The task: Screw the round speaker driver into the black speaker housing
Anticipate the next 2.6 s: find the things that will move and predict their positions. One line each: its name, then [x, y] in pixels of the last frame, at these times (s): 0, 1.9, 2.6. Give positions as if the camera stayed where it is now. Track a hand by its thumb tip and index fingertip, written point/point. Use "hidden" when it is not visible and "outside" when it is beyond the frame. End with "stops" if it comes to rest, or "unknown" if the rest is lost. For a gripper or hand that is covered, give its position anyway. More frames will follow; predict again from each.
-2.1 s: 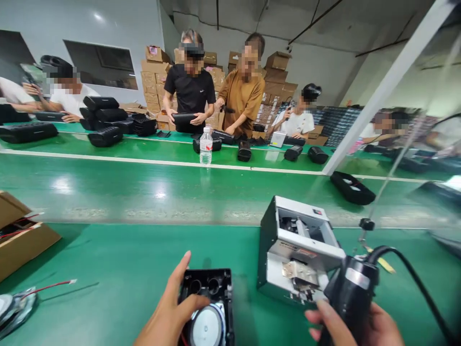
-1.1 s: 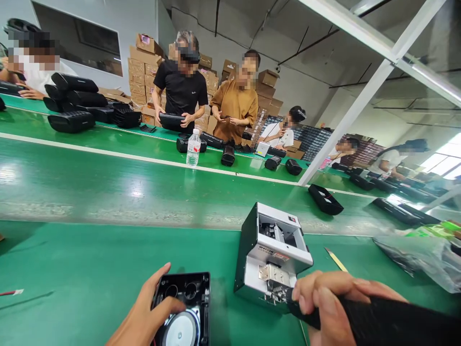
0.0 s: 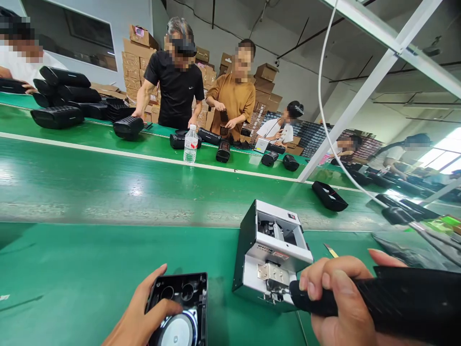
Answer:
black electric screwdriver: [382, 301] [265, 288] [263, 268]
black speaker housing: [180, 312] [181, 325] [182, 332]
round silver speaker driver: [177, 332] [178, 342] [181, 343]
left hand: [160, 290]/[164, 267] [163, 315]/[178, 288] outside/[182, 320]
right hand: [331, 264]/[365, 247] [222, 271]/[246, 242] [208, 274]/[225, 244]

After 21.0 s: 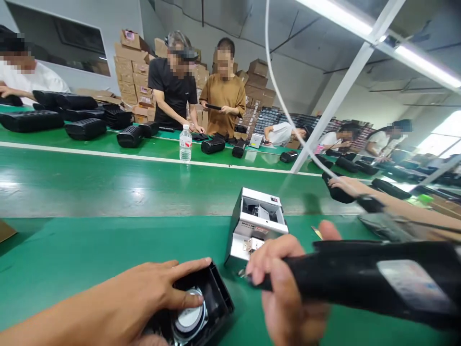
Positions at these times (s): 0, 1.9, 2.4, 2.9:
black electric screwdriver: [353, 276] hidden hidden [252, 304]
black speaker housing: [196, 308] [202, 318] [202, 319] [191, 308]
round silver speaker driver: [189, 313] [196, 309] [197, 310] [191, 303]
left hand: outside/[205, 311] [179, 333]/[191, 320] [181, 334]/[191, 321] [184, 316]/[195, 306]

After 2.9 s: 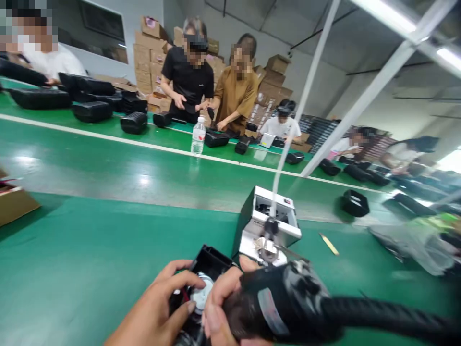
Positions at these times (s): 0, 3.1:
black electric screwdriver: [270, 303] [276, 289]
round silver speaker driver: [202, 291] [191, 268]
left hand: [195, 302]/[205, 294] outside/[204, 266]
right hand: [220, 297]/[233, 260] [237, 271]/[270, 239]

